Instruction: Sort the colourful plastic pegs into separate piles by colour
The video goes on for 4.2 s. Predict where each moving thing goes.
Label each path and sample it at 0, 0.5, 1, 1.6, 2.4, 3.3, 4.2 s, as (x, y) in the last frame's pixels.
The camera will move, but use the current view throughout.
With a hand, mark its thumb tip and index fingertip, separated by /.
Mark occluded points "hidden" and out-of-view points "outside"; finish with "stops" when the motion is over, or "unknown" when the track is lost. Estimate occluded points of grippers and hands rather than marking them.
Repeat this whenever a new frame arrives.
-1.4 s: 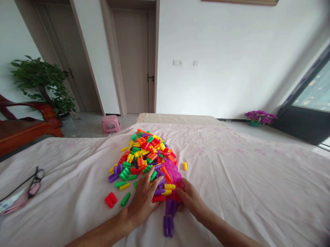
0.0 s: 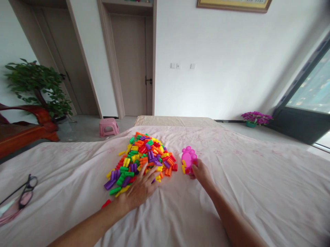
pink paw-shaped plastic lid: (188, 160) (169, 147) (181, 159) (168, 146) (171, 146) (147, 147) (166, 170)
heap of colourful plastic pegs: (143, 160) (143, 160) (143, 161) (147, 160) (147, 160) (139, 171) (137, 175)
left hand: (155, 187)/(162, 185) (128, 177)/(127, 160) (130, 185)/(119, 163) (148, 154)/(144, 140) (122, 151)/(122, 149) unknown
right hand: (192, 166)/(191, 164) (173, 155)/(173, 154) (182, 164)/(181, 163) (172, 155)/(171, 156) (175, 151)/(174, 151) (152, 158)/(150, 156) (170, 179)/(170, 179)

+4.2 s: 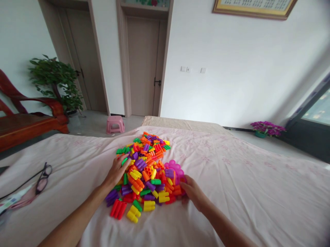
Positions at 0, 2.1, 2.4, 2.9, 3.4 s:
pink paw-shaped plastic lid: (174, 173) (165, 147) (164, 139) (152, 130) (157, 132)
left hand: (128, 160)/(128, 155) (149, 148)/(152, 149) (133, 143)/(134, 151) (117, 149)/(121, 148) (118, 148)/(123, 147)
right hand: (179, 183)/(178, 183) (170, 154)/(168, 153) (173, 143)/(172, 144) (161, 132)/(157, 130) (165, 134)/(162, 133)

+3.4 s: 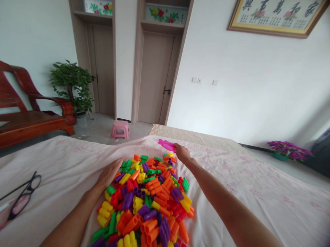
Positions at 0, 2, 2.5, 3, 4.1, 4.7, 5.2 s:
pink paw-shaped plastic lid: (167, 145) (166, 162) (195, 175) hidden (194, 175) (179, 177) (194, 176)
heap of colourful plastic pegs: (145, 199) (155, 215) (153, 218) (157, 215) (146, 210) (141, 192) (143, 195)
left hand: (122, 162)/(127, 160) (152, 182)/(150, 167) outside/(135, 198) outside/(173, 216) outside (177, 217)/(181, 208) (127, 166)/(129, 158)
right hand: (177, 149)/(174, 147) (176, 172)/(172, 171) (205, 185)/(201, 181) unknown

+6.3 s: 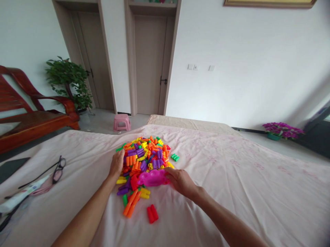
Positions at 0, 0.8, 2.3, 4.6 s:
pink paw-shaped plastic lid: (153, 178) (154, 168) (185, 148) (113, 154)
right hand: (167, 177)/(163, 174) (169, 172)/(165, 170) (195, 153)/(192, 152) (193, 165)/(192, 160)

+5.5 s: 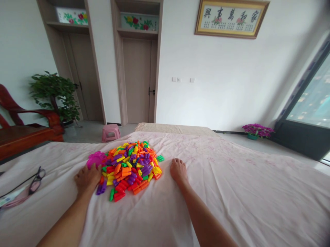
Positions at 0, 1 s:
left hand: (100, 165)/(95, 167) (101, 162)/(100, 158)

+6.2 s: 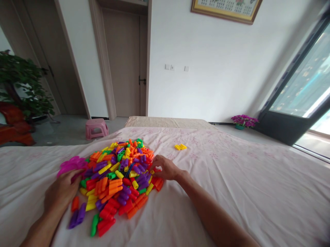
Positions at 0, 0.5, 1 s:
yellow plastic peg: (153, 172) (185, 148) (185, 148)
right hand: (154, 175)/(151, 170) (185, 149)/(185, 146) (171, 155)/(170, 154)

